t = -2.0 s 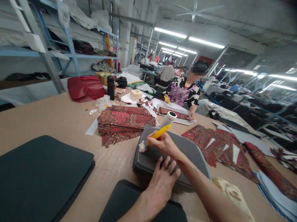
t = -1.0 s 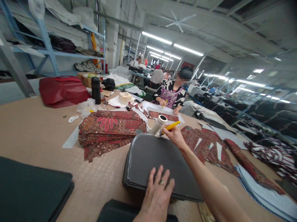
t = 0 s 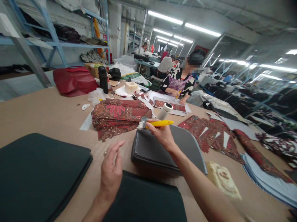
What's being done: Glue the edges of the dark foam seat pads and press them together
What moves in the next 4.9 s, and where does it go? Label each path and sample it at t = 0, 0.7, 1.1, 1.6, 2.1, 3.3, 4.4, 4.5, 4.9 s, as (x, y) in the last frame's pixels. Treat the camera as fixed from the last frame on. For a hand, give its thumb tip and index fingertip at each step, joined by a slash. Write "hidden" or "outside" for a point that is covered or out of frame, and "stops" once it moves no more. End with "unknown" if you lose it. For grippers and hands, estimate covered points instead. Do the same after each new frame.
yellow-handled glue brush: (156, 124) (161, 154) (167, 153) (237, 169) (233, 167) (240, 180) (216, 139) (215, 138) (259, 173)
dark grey foam seat pad: (169, 148) (169, 148) (169, 148) (169, 148) (169, 148) (179, 150) (166, 154) (165, 154) (170, 151)
left hand: (120, 153)/(124, 143) (137, 145)/(148, 133) (137, 144)/(149, 134) (153, 149)/(158, 138) (159, 155)/(165, 140) (149, 159)/(174, 148) (142, 166)/(160, 156) (143, 166)/(160, 156) (145, 160)/(160, 153)
right hand: (147, 123)/(146, 122) (150, 153)/(149, 153) (158, 154)/(156, 156) (218, 163)/(215, 166) (221, 161)/(215, 165) (228, 179)/(226, 167) (207, 135)/(201, 135) (208, 135)/(201, 134) (247, 166)/(234, 153)

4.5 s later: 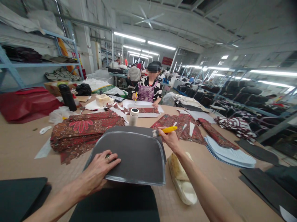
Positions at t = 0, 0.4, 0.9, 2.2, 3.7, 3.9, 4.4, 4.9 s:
yellow-handled glue brush: (165, 131) (189, 149) (214, 208) outside outside outside outside outside
dark grey foam seat pad: (129, 157) (130, 154) (144, 195) outside outside outside outside outside
left hand: (102, 176)/(120, 161) (102, 169)/(117, 158) unknown
right hand: (159, 130)/(157, 130) (181, 146)/(176, 139) (182, 212)/(191, 189) outside outside/(164, 219) outside/(164, 219) outside/(166, 221) outside/(166, 219)

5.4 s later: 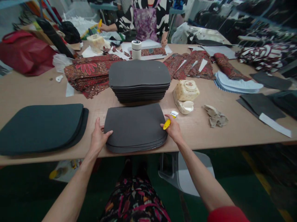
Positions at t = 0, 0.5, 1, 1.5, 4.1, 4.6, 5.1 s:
dark grey foam seat pad: (135, 125) (135, 125) (134, 125) (133, 128) (146, 112) (147, 111) (143, 113)
left hand: (113, 130)/(98, 118) (113, 130)/(99, 118) (114, 129)/(100, 116) (111, 130)/(103, 118) (150, 109)/(151, 107) stops

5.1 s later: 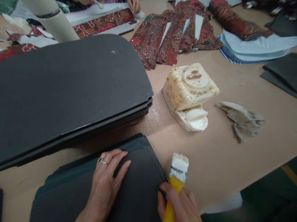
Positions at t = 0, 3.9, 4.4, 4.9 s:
dark grey foam seat pad: (109, 192) outside outside outside
left hand: (127, 161)/(127, 154) outside outside/(15, 221) outside

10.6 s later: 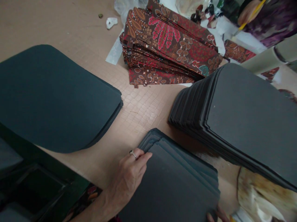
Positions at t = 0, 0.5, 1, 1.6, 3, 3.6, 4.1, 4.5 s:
yellow-handled glue brush: hidden hidden outside (195, 201) outside outside outside outside
dark grey foam seat pad: (169, 191) (169, 191) (171, 196) (164, 185) stops
left hand: (144, 159)/(153, 154) (144, 159)/(153, 154) (145, 156)/(155, 149) (167, 172)/(179, 162) (239, 201)/(235, 196) (248, 205)/(241, 199) (254, 211)/(246, 209) (258, 213)/(247, 209)

